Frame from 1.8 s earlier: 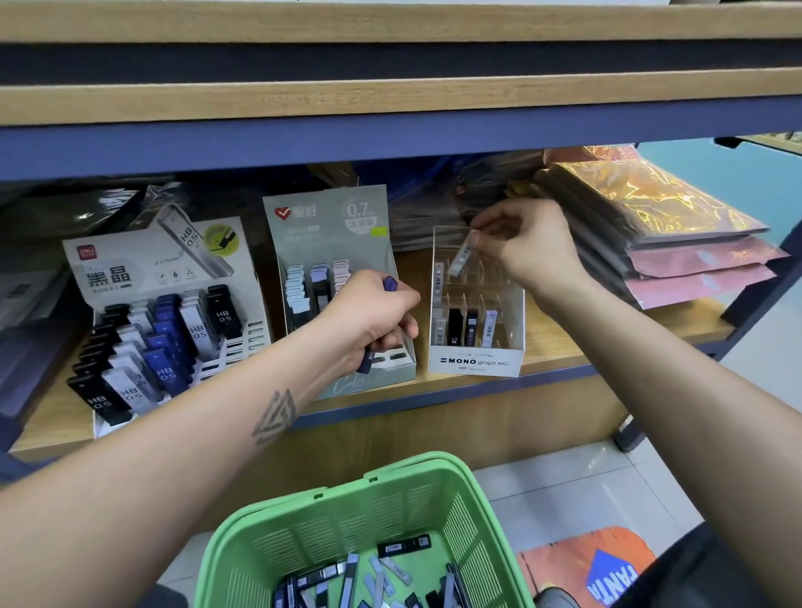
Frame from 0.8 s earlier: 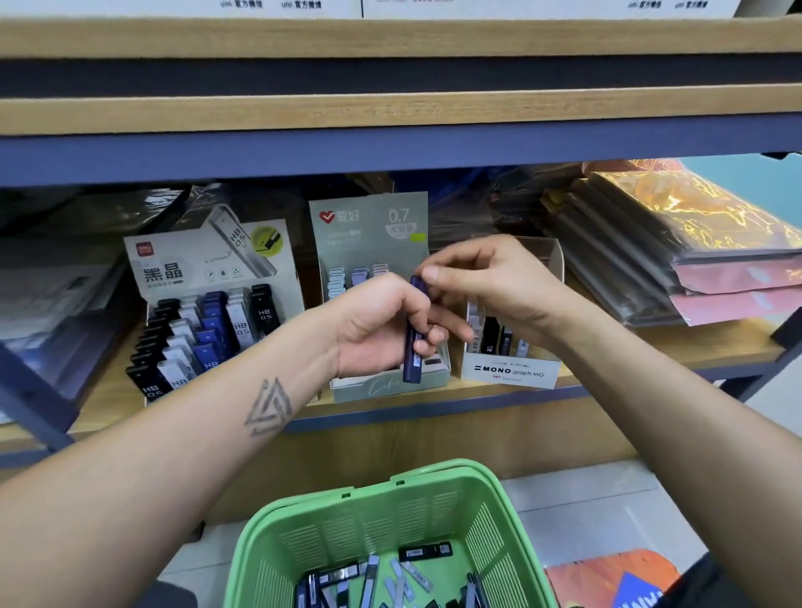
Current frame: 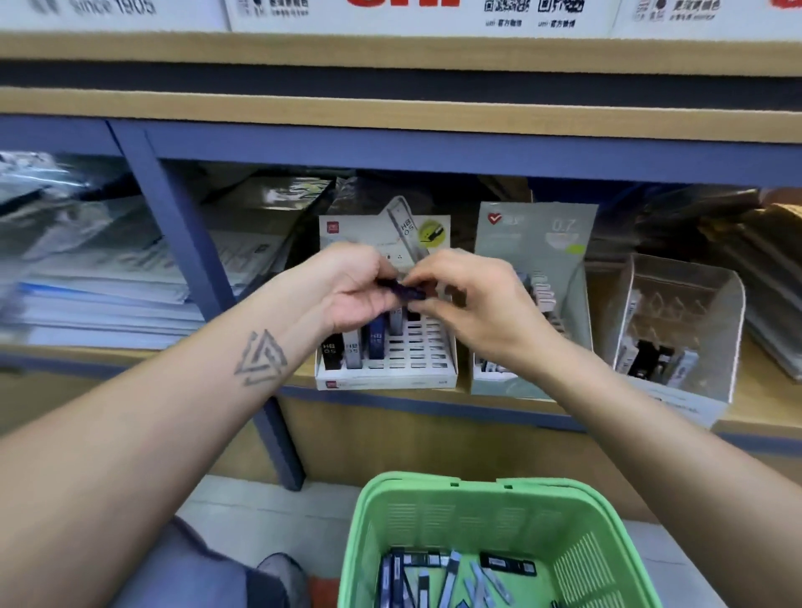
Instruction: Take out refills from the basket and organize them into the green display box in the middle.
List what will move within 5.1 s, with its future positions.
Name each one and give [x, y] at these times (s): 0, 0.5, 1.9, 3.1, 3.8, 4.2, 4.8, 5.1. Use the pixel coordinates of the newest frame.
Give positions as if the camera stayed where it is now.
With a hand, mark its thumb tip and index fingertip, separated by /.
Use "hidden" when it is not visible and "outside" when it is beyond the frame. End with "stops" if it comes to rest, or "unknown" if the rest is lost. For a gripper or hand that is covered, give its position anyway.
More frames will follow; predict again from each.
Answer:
blue HB refill case: [403, 291] [418, 302] [377, 289] [374, 341] stops
left hand: [397, 276]/[421, 264] [362, 300]/[365, 295] [342, 279]/[342, 277] [363, 320]/[359, 310] [389, 308]/[382, 306] [439, 502]/[434, 504] outside/[426, 586] outside/[446, 598]
right hand: [411, 305]/[407, 281] [419, 281]/[416, 267] [384, 300]/[384, 283] [368, 324]/[368, 321] [418, 347]/[404, 344] [493, 538]/[475, 538] outside/[512, 603] outside

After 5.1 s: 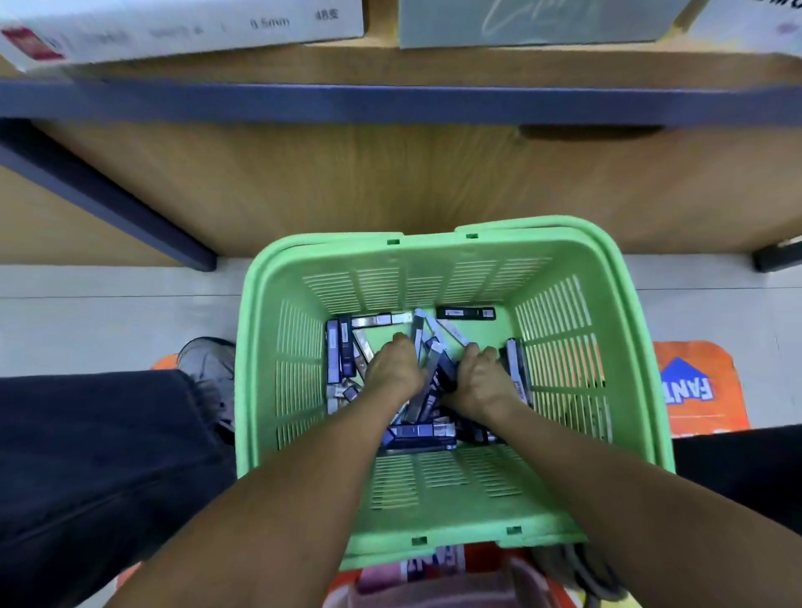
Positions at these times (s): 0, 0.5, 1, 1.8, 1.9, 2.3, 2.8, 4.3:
black HB refill case: hidden hidden hidden [444, 367] [451, 359] [434, 356] [443, 325] [479, 238]
slim refill case with pale blue cap: hidden [417, 354] [414, 343] [406, 348] [401, 343] [393, 374] [394, 366] [351, 214]
left hand: [419, 366]/[400, 350] [417, 389]/[407, 384] [436, 351]/[417, 358] [425, 353]/[418, 359] [421, 358]/[412, 361] [427, 346]/[413, 357] [436, 375]/[410, 367] [413, 274]/[404, 262]
right hand: [443, 397]/[468, 360] [437, 383]/[466, 358] [428, 383]/[425, 369] [454, 376]/[440, 366] [462, 369]/[451, 366] [428, 362]/[429, 350] [428, 331]/[430, 325] [501, 268]/[481, 232]

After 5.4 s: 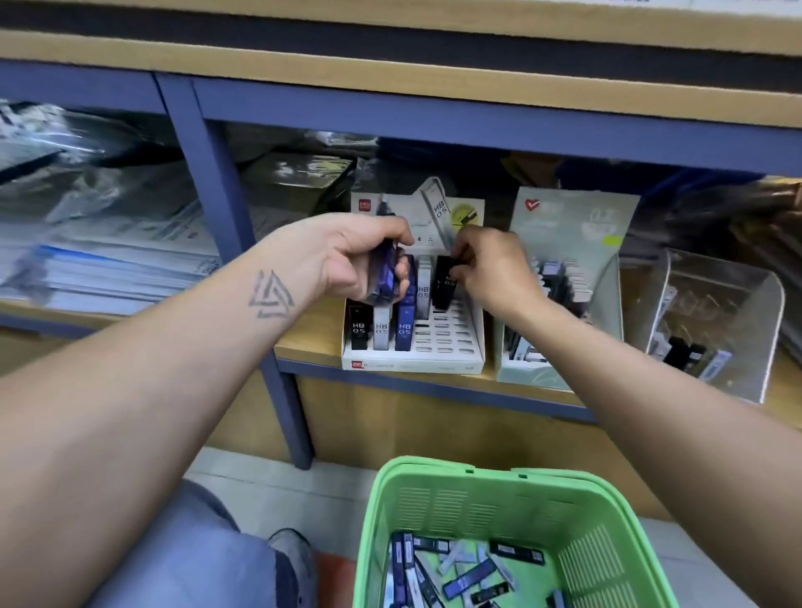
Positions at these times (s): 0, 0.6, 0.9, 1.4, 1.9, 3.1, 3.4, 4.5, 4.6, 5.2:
blue HB refill case: [385, 267] [378, 258] [382, 254] [399, 271] [414, 240] [452, 289] [462, 274] stops
slim refill case with pale blue cap: [378, 251] [368, 235] [367, 239] [378, 242] [349, 227] [385, 233] [395, 233] [394, 235] [394, 236] [391, 241]
left hand: [414, 250]/[403, 252] [420, 237]/[410, 250] [412, 233]/[407, 252] [415, 252]/[426, 260] [389, 244]/[388, 247] [411, 230]/[414, 245] [420, 235]/[421, 248] [418, 240]/[419, 252] [417, 242]/[418, 254] [418, 245]/[426, 257]
right hand: [454, 270]/[455, 258] [454, 268]/[450, 261] [465, 273]/[450, 263] [423, 247]/[423, 242] [443, 238]/[439, 229] [458, 261]/[448, 250] [483, 245]/[464, 240] [487, 240]/[468, 231] [487, 241]/[469, 230] [462, 245]/[450, 238]

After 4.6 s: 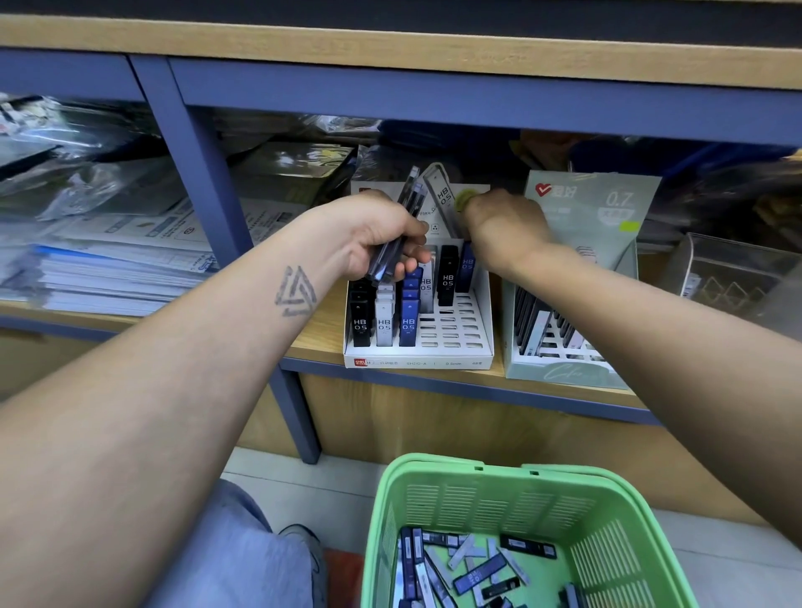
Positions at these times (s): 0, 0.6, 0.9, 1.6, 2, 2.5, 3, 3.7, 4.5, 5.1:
slim refill case with lavender cap: hidden hidden [400, 247] [480, 250] [605, 267] [602, 287] [582, 277] [571, 281] [570, 282] [565, 294]
slim refill case with pale blue cap: [397, 227] [393, 233] [391, 234] [455, 232] [522, 226] [543, 222] [518, 232] stops
left hand: [422, 233]/[423, 246] [423, 237]/[432, 249] [425, 238]/[439, 255] [503, 242]/[505, 253] [561, 236]/[557, 243] [575, 243]/[575, 245] [551, 257]/[541, 254] [552, 286]/[537, 264] stops
right hand: [496, 230]/[477, 218] [470, 235]/[457, 227] [423, 213]/[421, 205] [517, 200]/[507, 182] [618, 223]/[615, 198] [609, 253]/[610, 230] [589, 255]/[590, 239] [572, 256]/[576, 240] [572, 258]/[579, 245] [566, 258]/[559, 256]

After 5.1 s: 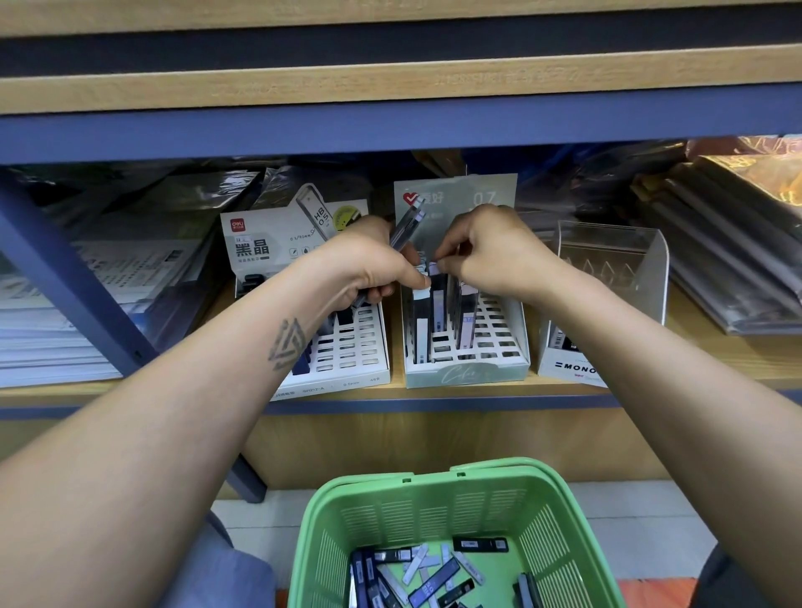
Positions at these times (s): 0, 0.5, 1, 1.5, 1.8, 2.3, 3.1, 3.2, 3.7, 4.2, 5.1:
slim refill case with lavender cap: hidden hidden [407, 267] [444, 288] [444, 290] [440, 294] [440, 308] stops
slim refill case with pale blue cap: [392, 247] [393, 249] [399, 258] [381, 228] [408, 239] [405, 243] [402, 243] [404, 242] [394, 233] [403, 272] [483, 279]
left hand: [426, 288]/[411, 268] [428, 288]/[413, 268] [429, 266]/[444, 279] [398, 262]/[404, 264] [427, 281]/[420, 273] [425, 287]/[416, 276] [425, 288]/[417, 276] [425, 287]/[417, 277] [412, 264]/[413, 263] [386, 283]/[400, 293] [439, 261]/[467, 253]
right hand: [436, 263]/[428, 262] [456, 260]/[438, 260] [434, 229]/[437, 215] [441, 244]/[441, 232] [438, 255]/[436, 245] [436, 266]/[433, 256] [437, 270]/[432, 269] [439, 271]/[431, 268] [435, 236]/[425, 209] [436, 228]/[430, 222] [487, 239]/[481, 230]

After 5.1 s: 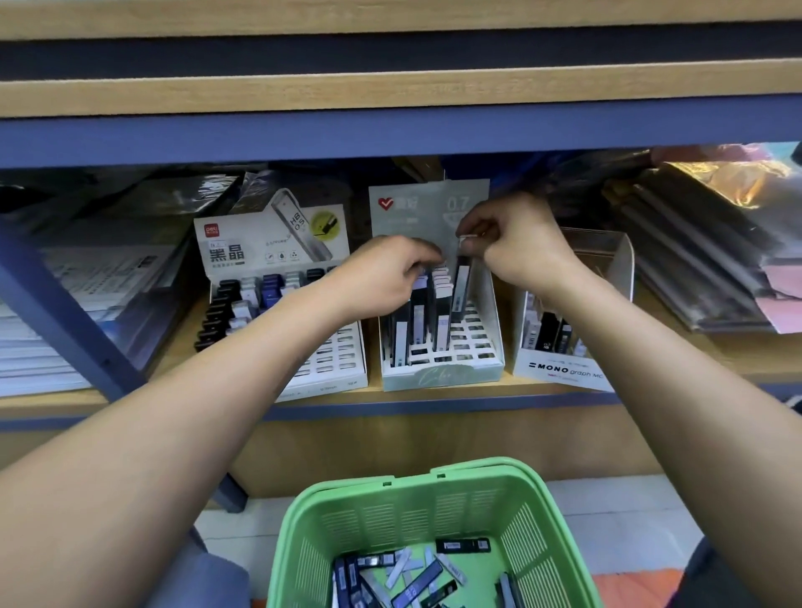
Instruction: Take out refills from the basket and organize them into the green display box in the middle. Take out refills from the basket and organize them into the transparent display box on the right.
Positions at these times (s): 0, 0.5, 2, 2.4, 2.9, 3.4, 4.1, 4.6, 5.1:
bunch of blue and dark refill cases: hidden hidden hidden [375, 597] [387, 583] [397, 584] [400, 578] [407, 591] [404, 593]
left hand: [414, 264]/[442, 256] [410, 268]/[444, 262] [375, 585]/[384, 578] outside/[338, 592] outside/[350, 594] [397, 600]/[372, 593] [397, 592]/[386, 582] [422, 582]/[402, 572] [426, 604]/[407, 588]
right hand: [461, 243]/[455, 234] [457, 244]/[452, 236] [457, 584]/[440, 565] outside/[453, 559] [414, 593]/[440, 558] [424, 592]/[432, 579] [415, 569]/[423, 576] [424, 603]/[416, 583] [425, 600]/[416, 584]

